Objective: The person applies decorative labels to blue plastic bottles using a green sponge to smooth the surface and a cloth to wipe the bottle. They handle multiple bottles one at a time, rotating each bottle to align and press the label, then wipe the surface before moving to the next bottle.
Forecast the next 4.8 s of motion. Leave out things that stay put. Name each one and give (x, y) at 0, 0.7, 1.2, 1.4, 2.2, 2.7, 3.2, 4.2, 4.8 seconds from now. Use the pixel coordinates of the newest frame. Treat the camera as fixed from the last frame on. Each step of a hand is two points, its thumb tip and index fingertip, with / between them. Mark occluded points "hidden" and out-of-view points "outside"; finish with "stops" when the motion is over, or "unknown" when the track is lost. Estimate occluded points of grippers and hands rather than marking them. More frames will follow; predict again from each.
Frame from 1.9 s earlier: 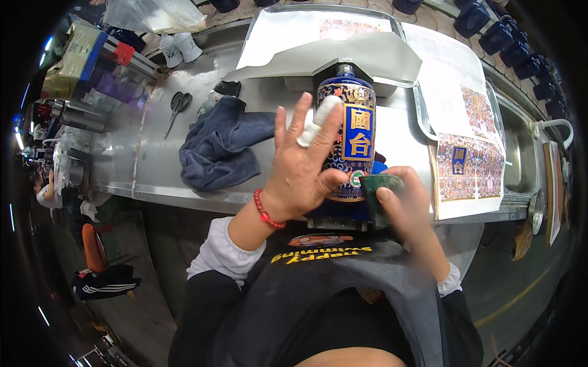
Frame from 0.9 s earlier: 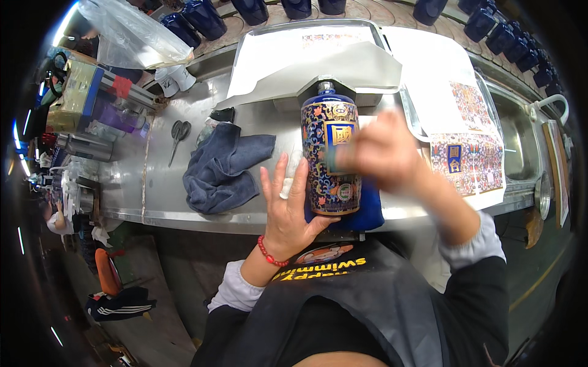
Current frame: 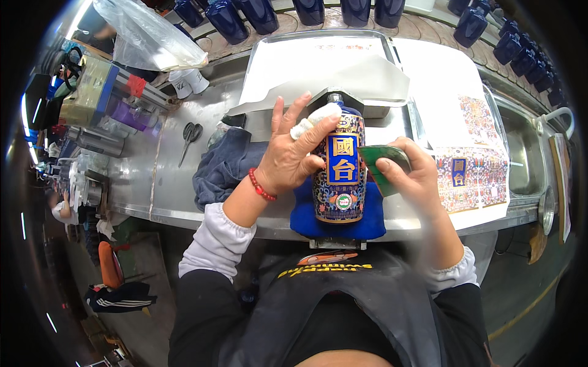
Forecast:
flat green smoothing sponge: (381, 165) (342, 215) (367, 132) (379, 133) (370, 145) (383, 161) (358, 169) (411, 182) hidden
grey-blue wiping cloth: (223, 167) (223, 167) (223, 167) (223, 167) (223, 167) (223, 167) (223, 167) (223, 167) (257, 148)
left hand: (324, 169)/(332, 118) (333, 219)/(297, 164) (345, 222)/(310, 162) (345, 223)/(309, 161) (346, 222)/(308, 161) (348, 220)/(307, 160) (350, 218)/(309, 159) (335, 214)/(309, 161) (251, 154)/(236, 123)
right hand: (379, 161)/(382, 153) (350, 179)/(350, 173) (369, 115)/(367, 104) (379, 111)/(375, 102) (371, 127)/(370, 116) (382, 137)/(380, 125) (363, 151)/(367, 136) (418, 173)/(417, 148) (366, 212)/(377, 169)

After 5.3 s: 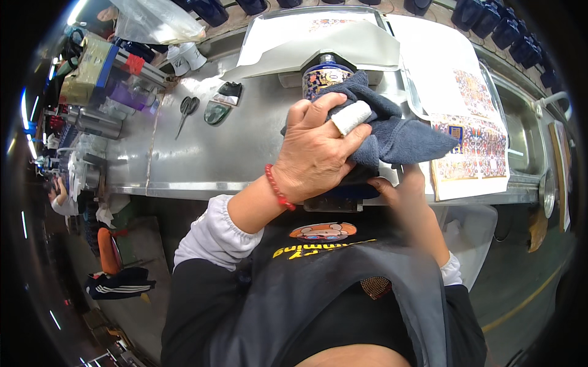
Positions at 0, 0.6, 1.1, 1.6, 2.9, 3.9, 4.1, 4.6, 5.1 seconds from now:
blue bottle with ornate label: (329, 87) (332, 117) (344, 160) (330, 94) (330, 94) (330, 117) (327, 99) (329, 117) (333, 110)
grey-blue wiping cloth: (377, 124) (224, 119) (357, 97) (369, 135) (267, 76) (374, 110) (383, 145) (239, 130) (239, 130)
left hand: (348, 153)/(368, 129) (206, 129)/(210, 105) (344, 136)/(361, 106) (355, 160)/(369, 146) (254, 92)/(257, 75) (350, 136)/(373, 109) (362, 164)/(373, 147) (254, 151)/(219, 113) (327, 173)/(325, 124)
right hand: (368, 182)/(385, 145) (349, 174)/(377, 121) (349, 180)/(381, 126) (391, 184)/(415, 145) (356, 183)/(385, 126) (347, 179)/(371, 135) (355, 182)/(368, 144) (352, 177)/(374, 126) (347, 177)/(354, 129)

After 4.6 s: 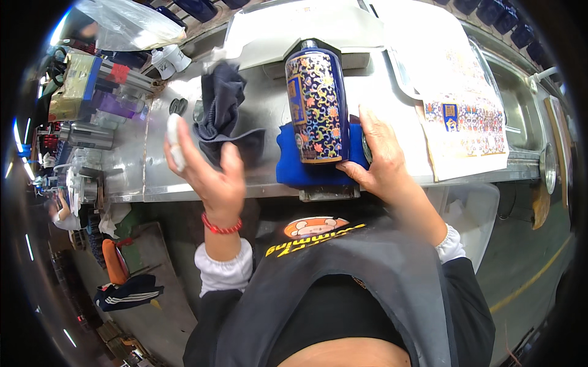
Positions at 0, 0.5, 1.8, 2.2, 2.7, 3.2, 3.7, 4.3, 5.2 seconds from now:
blue bottle with ornate label: (317, 104) (315, 96) (290, 134) (292, 134) (296, 134) (326, 120) (320, 116) (330, 118) (333, 119)
flat green smoothing sponge: (367, 149) hidden hidden hidden hidden hidden hidden hidden (457, 36)
ornate patterned decal label: (462, 63) (462, 63) (462, 63) (462, 63) (463, 50) (457, 37) (443, 18) (435, 42) (316, 151)
left hand: (242, 145)/(202, 110) (320, 161)/(312, 111) (303, 177)/(264, 143) (309, 181)/(262, 139) (310, 176)/(272, 138) (331, 173)/(292, 124) (328, 168)/(288, 122) (330, 170)/(289, 124) (347, 151)/(378, 84)
right hand: (347, 163)/(363, 109) (339, 163)/(341, 112) (460, 51)/(467, 39) (458, 49)/(465, 39) (467, 41)/(470, 39) (475, 28)/(477, 26) outside (453, 33)/(457, 33) (406, 68)/(421, 52)

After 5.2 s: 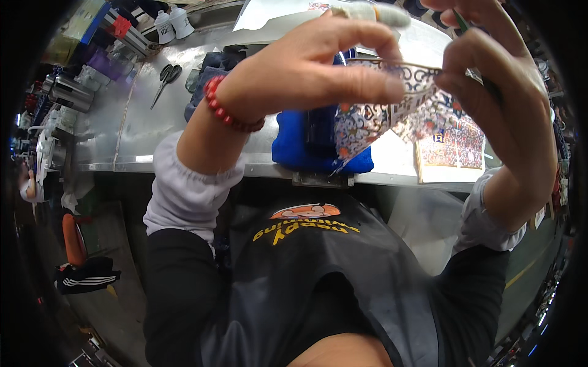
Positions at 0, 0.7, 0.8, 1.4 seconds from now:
ornate patterned decal label: (390, 106) (330, 97) stops
left hand: (397, 120)/(411, 78) (307, 58)/(305, 67) (306, 58)/(305, 66) (293, 68)/(284, 53)
right hand: (443, 70)/(457, 62) (353, 63)/(364, 64) (352, 62)/(363, 62) (371, 82)/(373, 85)

